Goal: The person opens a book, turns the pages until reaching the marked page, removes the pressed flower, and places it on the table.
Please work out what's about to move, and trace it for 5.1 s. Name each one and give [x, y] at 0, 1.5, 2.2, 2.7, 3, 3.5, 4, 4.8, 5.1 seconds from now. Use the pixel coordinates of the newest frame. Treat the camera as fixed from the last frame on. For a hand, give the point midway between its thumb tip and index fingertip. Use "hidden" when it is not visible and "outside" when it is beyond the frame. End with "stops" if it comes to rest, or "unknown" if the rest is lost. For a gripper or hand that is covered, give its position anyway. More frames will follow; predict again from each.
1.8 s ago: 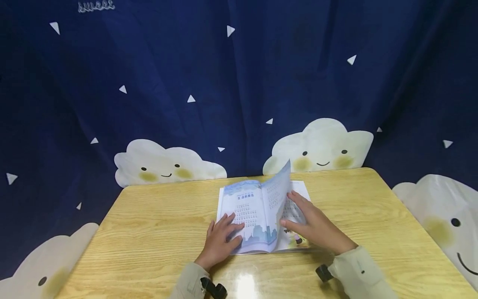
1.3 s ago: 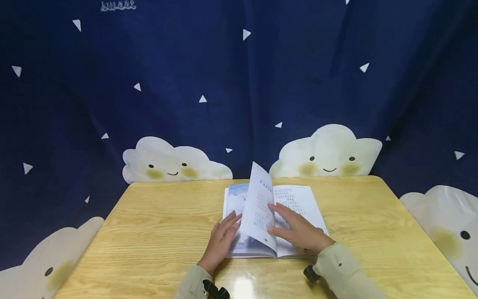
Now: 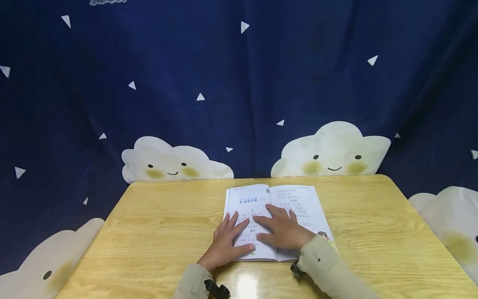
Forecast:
right hand: [258, 225] [311, 207] [311, 207] [311, 207] [312, 205] [312, 205] [312, 205] [321, 193] [323, 194]

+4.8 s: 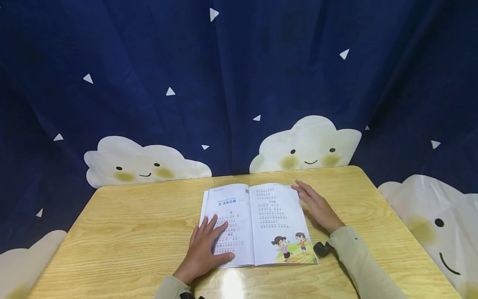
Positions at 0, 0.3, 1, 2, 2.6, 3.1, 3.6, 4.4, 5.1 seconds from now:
right hand: [298, 188] [301, 189] [296, 191] [256, 221] [245, 232] [239, 239] [239, 238] [276, 200] [290, 200]

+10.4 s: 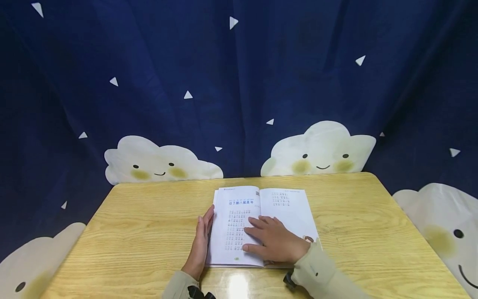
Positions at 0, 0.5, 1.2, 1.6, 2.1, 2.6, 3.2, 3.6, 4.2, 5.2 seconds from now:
left hand: [211, 210] [237, 225] [241, 231] [241, 232] unknown
right hand: [247, 238] [247, 236] [274, 209] [297, 205] [298, 208] [299, 208] unknown

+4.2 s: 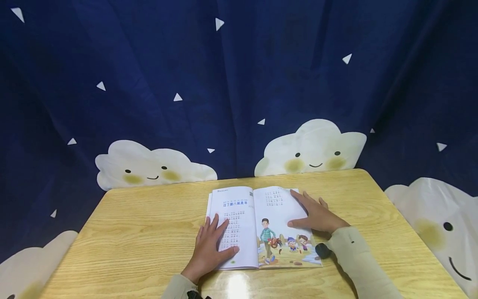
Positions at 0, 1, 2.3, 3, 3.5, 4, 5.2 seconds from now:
right hand: [291, 206] [301, 195] [301, 191] [295, 192] [270, 208] [259, 217] [246, 232]

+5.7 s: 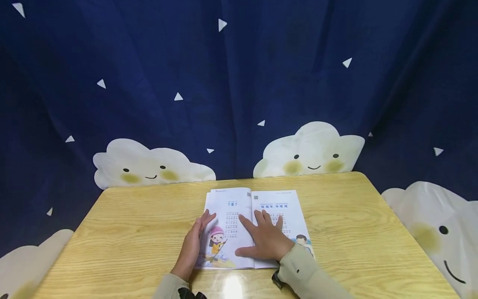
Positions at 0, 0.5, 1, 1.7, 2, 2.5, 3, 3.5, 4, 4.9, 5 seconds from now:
left hand: [212, 216] [231, 233] [231, 233] [224, 237] unknown
right hand: [239, 232] [243, 221] [270, 202] [290, 200] [287, 199] unknown

